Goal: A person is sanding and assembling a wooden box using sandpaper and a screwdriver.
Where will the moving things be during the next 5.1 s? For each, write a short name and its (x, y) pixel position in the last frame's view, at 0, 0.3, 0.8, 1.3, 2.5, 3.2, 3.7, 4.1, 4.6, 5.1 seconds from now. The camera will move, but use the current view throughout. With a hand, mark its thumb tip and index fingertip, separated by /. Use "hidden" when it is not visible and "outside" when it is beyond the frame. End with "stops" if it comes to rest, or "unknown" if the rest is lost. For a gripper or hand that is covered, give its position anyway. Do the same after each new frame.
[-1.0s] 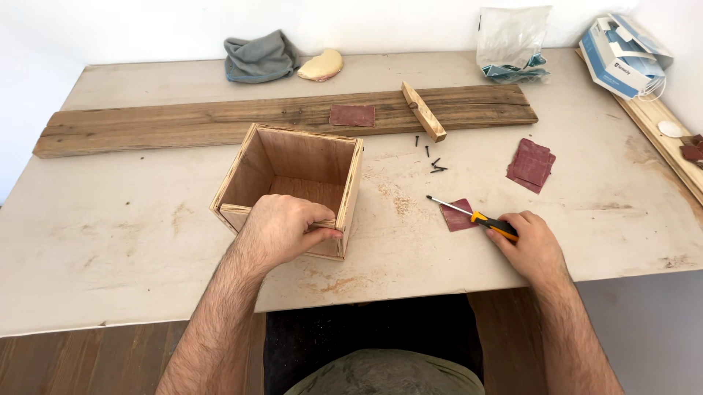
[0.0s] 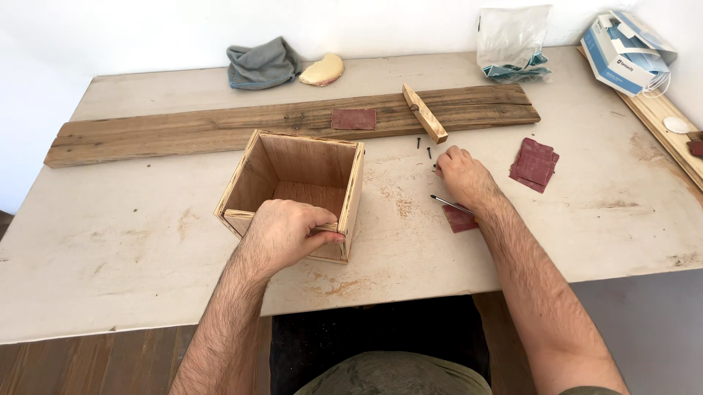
black screw: (390, 215) (372, 231) (349, 246) (349, 235) hidden (351, 220) stops
left hand: (333, 238)/(335, 225) (332, 238)/(334, 226) (332, 237)/(334, 226) (338, 225)/(334, 213) (339, 208)/(336, 195) stops
right hand: (435, 173)/(440, 171) (379, 228)/(377, 221) (355, 247)/(351, 244) (355, 236)/(353, 233) (353, 221)/(356, 221) stops

